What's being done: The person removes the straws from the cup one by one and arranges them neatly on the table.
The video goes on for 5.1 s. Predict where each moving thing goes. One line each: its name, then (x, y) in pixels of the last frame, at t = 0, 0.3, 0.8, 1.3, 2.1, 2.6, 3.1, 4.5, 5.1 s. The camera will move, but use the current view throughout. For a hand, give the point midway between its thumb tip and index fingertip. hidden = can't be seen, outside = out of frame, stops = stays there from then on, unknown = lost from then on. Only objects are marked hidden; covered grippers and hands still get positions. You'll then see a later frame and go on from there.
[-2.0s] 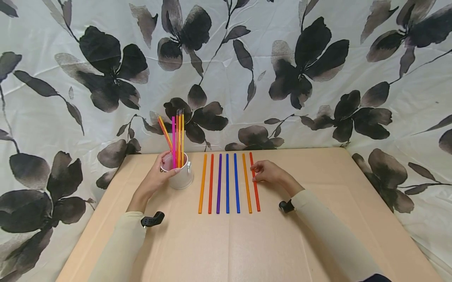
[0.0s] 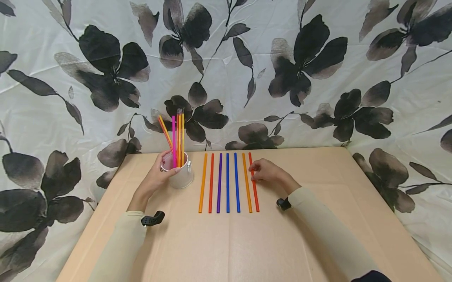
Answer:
pink straw: (174, 144) (174, 144) (174, 144) (174, 144) (174, 144) (174, 144) (172, 144) (187, 128) (213, 132)
right hand: (249, 176) (250, 175) (251, 177) (236, 156) (194, 144) (177, 142) (169, 146) (186, 125) (209, 123)

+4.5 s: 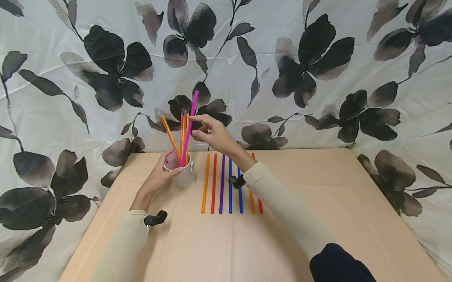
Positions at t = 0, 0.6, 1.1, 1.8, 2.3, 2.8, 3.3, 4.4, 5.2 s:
pink straw: (189, 128) (216, 133) (240, 144) (261, 163) (265, 179) (267, 188) (267, 189) (264, 184) (264, 184)
right hand: (189, 126) (212, 124) (233, 133) (255, 153) (262, 166) (261, 172) (261, 173) (262, 166) (238, 148)

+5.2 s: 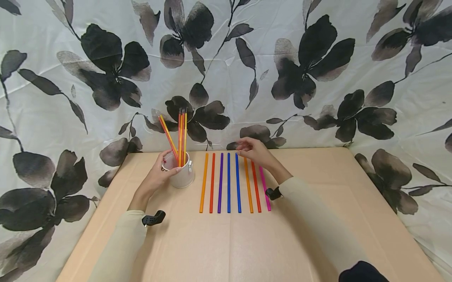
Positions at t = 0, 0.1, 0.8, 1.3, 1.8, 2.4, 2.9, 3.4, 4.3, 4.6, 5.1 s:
thin yellow wrapped straw: (185, 140) (185, 140) (185, 140) (185, 140) (186, 140) (197, 131) (220, 133) (243, 149) (277, 176) (278, 184) (279, 184)
right hand: (235, 148) (231, 147) (201, 147) (186, 146) (182, 148) (197, 130) (217, 127) (240, 140) (274, 169) (274, 175) (274, 176)

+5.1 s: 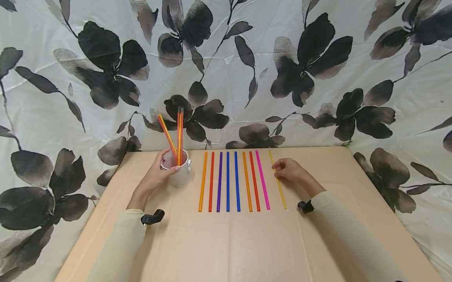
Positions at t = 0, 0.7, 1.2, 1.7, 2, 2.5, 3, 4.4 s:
right hand: (273, 172) (278, 172) (279, 173) (279, 173) (279, 169) (261, 152) (231, 143) (179, 147)

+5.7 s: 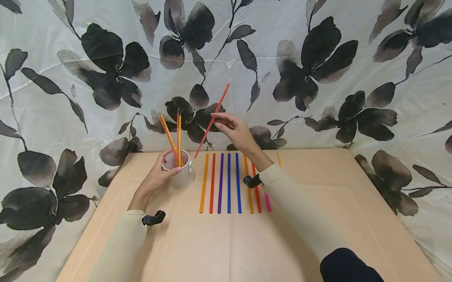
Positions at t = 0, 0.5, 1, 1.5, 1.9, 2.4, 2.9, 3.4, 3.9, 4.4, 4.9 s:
thin red wrapped straw: (212, 121) (242, 138) (264, 160) (285, 176) (291, 183) (292, 190) (289, 192) (286, 198) (282, 201) (276, 196) (276, 196)
right hand: (213, 121) (240, 133) (264, 148) (284, 160) (291, 168) (290, 175) (289, 176) (289, 177) (289, 177) (288, 170) (271, 161)

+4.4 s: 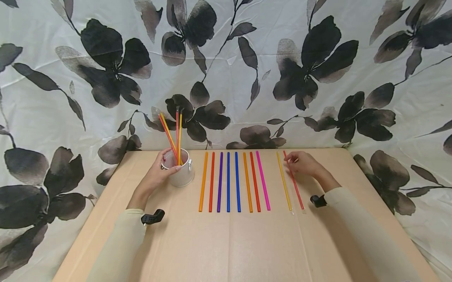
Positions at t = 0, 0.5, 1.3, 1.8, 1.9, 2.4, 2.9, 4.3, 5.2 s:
thin yellow wrapped straw: (180, 139) (180, 139) (180, 139) (180, 139) (180, 139) (180, 139) (181, 139) (217, 119) (258, 144)
right hand: (287, 164) (271, 155) (228, 143) (210, 141) (206, 141) (185, 143) (179, 145) (214, 115) (253, 137)

